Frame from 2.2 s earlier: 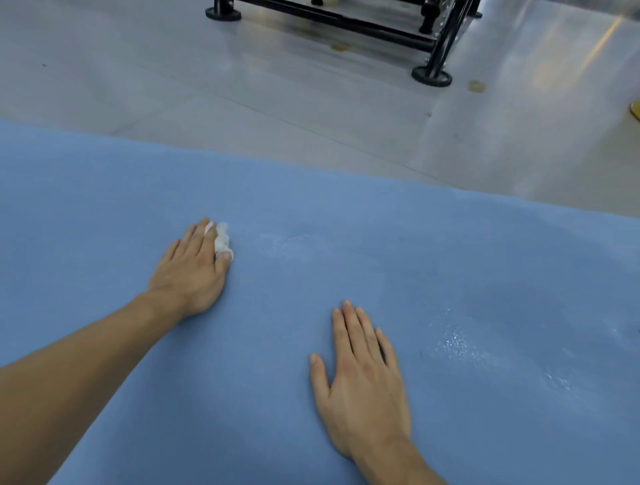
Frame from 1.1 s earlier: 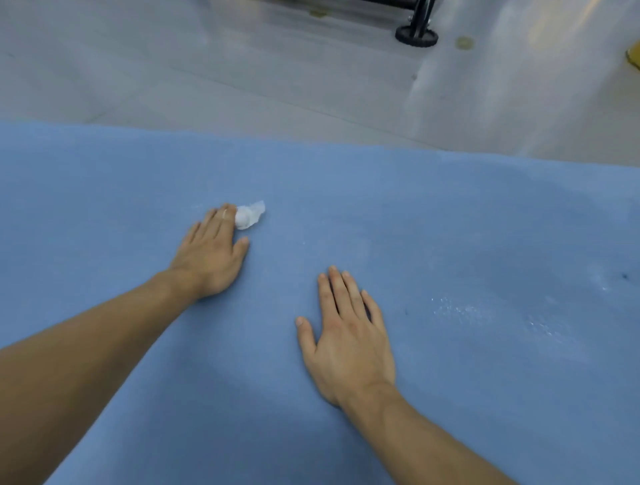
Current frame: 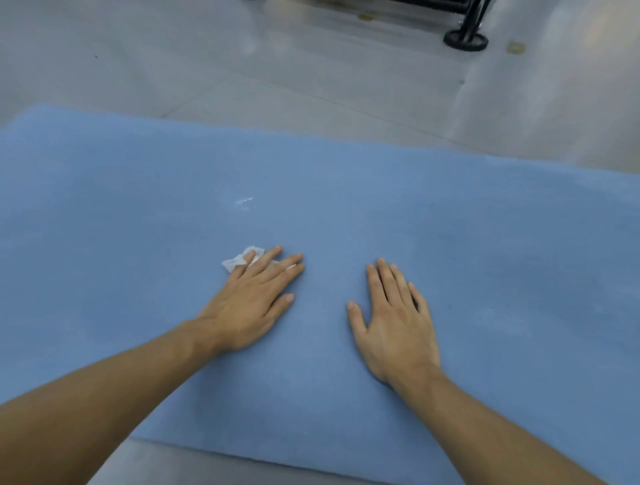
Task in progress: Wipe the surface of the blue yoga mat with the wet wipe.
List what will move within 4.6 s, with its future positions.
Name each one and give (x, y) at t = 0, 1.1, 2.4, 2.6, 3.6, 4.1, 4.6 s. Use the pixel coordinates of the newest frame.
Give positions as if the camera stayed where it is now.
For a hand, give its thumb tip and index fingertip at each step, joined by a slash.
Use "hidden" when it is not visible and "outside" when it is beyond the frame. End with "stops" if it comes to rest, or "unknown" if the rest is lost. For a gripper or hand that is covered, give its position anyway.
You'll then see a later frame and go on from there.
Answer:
white wet wipe: (248, 260) (206, 235) (315, 286) (274, 273) (165, 274) (201, 323) (121, 282)
left hand: (288, 293)/(299, 265) (223, 267)/(214, 227) (321, 341)/(322, 285) (270, 323)/(273, 271) (165, 315)/(170, 270) (199, 383)/(206, 322) (138, 328)/(135, 280)
right hand: (355, 302)/(375, 265) (355, 302)/(374, 262) (355, 302)/(374, 264) (354, 302)/(373, 264) (256, 316)/(277, 271) stops

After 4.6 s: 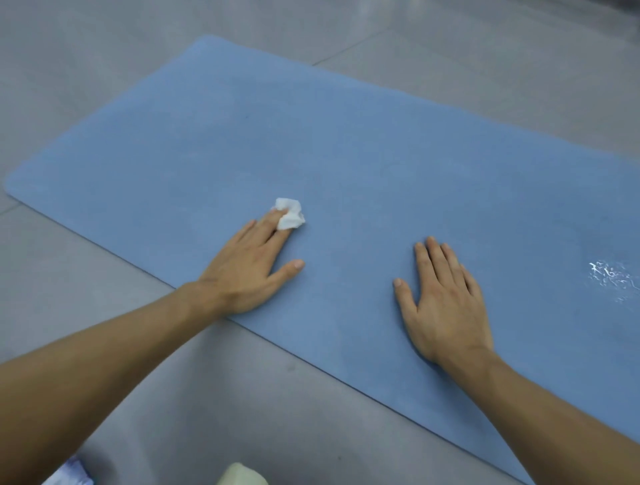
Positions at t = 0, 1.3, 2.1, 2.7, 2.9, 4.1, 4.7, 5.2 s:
white wet wipe: (289, 214) (369, 309) (380, 314) (287, 238) (359, 318) (227, 241) (280, 295) (226, 222)
left hand: (298, 260)/(296, 215) (364, 379)/(374, 316) (370, 385)/(381, 320) (300, 295)/(292, 246) (349, 392)/(359, 326) (233, 289)/(230, 243) (279, 358)/(279, 298) (246, 272)/(236, 227)
right hand: (404, 280)/(424, 243) (404, 280)/(424, 243) (403, 280)/(424, 244) (403, 279)/(424, 243) (402, 280)/(423, 244) (337, 279)/(364, 239) stops

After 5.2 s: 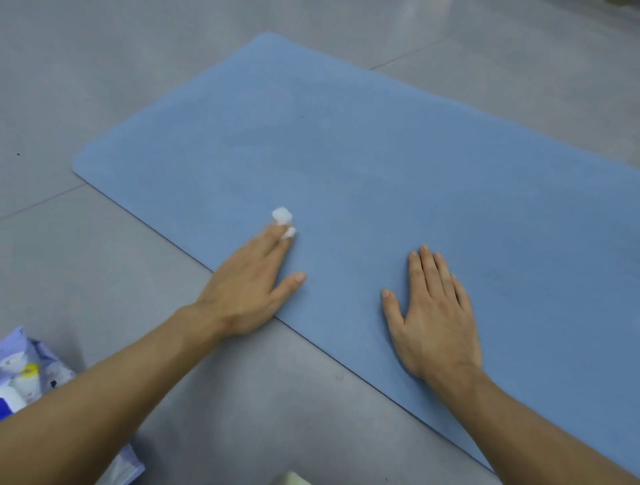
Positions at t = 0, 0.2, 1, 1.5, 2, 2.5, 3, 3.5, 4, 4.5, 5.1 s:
white wet wipe: (284, 222) (365, 303) (348, 250) (273, 184) (365, 277) (263, 174) (349, 267) (293, 204) (293, 274) (342, 275) (230, 203)
left hand: (301, 275)/(290, 227) (364, 370)/(365, 311) (352, 308)/(351, 256) (287, 217)/(274, 190) (355, 331)/(366, 283) (278, 202)/(267, 179) (335, 317)/(351, 271) (310, 244)/(298, 209) (287, 329)/(296, 280) (339, 338)/(344, 289) (243, 235)/(235, 207)

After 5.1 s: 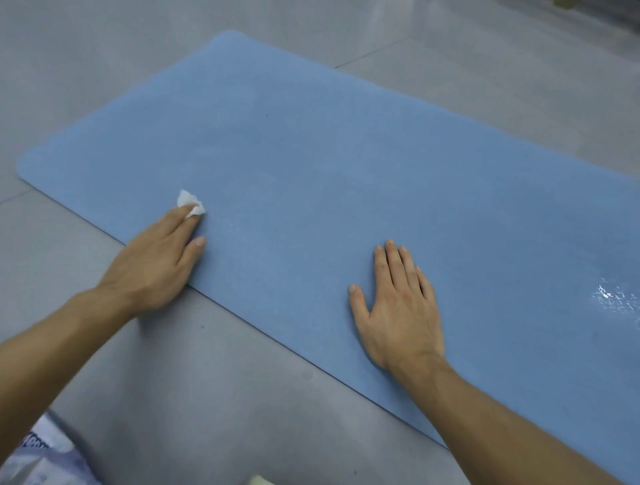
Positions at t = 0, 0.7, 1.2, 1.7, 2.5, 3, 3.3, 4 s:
white wet wipe: (190, 204) (271, 223) (319, 215) (256, 193) (301, 238) (341, 198) (296, 238) (339, 259)
left hand: (205, 236)/(196, 208) (270, 272)/(272, 229) (326, 265)/(326, 224) (261, 224)/(259, 190) (287, 284)/(300, 245) (347, 237)/(344, 203) (284, 284)/(298, 244) (331, 312)/(343, 265)

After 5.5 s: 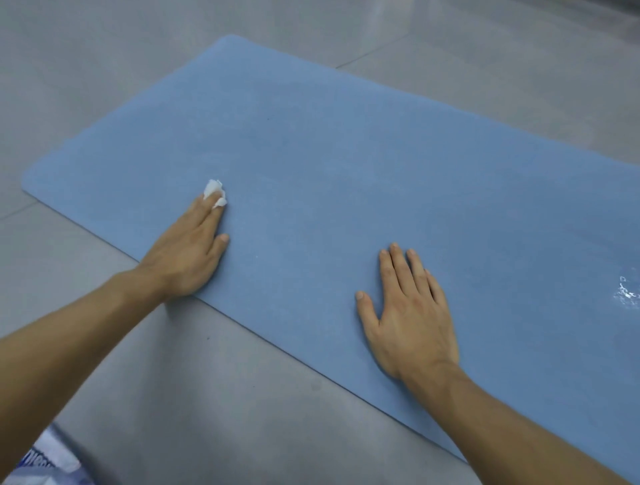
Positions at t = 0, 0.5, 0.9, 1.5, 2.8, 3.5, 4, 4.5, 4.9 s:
white wet wipe: (215, 193) (322, 295) (218, 218) (350, 331) (236, 230) (346, 271) (258, 183) (342, 224) (245, 158)
left hand: (226, 230)/(219, 195) (310, 354)/(324, 302) (219, 259)/(222, 218) (330, 398)/(349, 346) (231, 274)/(241, 232) (341, 318)/(355, 273) (264, 216)/(263, 183) (327, 265)/(348, 226) (244, 187)/(248, 156)

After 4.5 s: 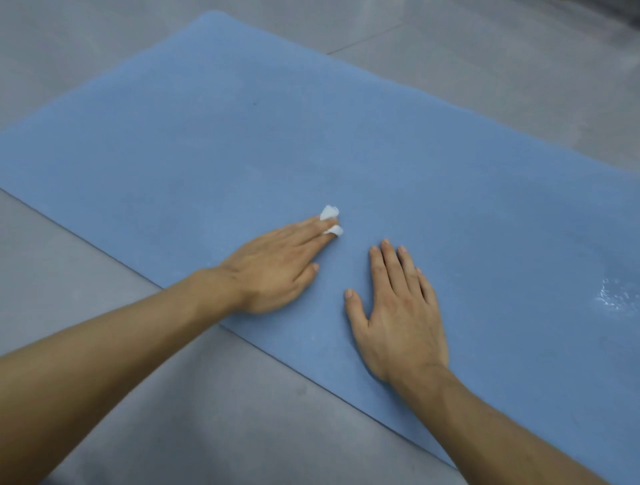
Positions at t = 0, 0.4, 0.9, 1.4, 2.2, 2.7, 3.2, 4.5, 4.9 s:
white wet wipe: (331, 219) (228, 144) (302, 174) (361, 227) (376, 278) (349, 339) (337, 347) (308, 445) (310, 453)
blue yoga mat: (365, 222) (365, 222) (365, 222) (365, 222) (365, 222) (365, 222) (381, 249) (391, 308) (403, 328)
left hand: (315, 262)/(337, 221) (226, 175)/(231, 142) (298, 211)/(305, 172) (347, 274)/(364, 227) (379, 278)/(378, 269) (292, 367)/(312, 315) (287, 357)/(291, 326) (230, 413)/(251, 357) unknown
right hand: (353, 290)/(378, 246) (353, 289)/(378, 245) (353, 290)/(378, 247) (360, 297)/(381, 252) (375, 284)/(369, 280) (341, 349)/(347, 332) (333, 390)/(346, 368) outside/(325, 475) (315, 474)/(316, 440)

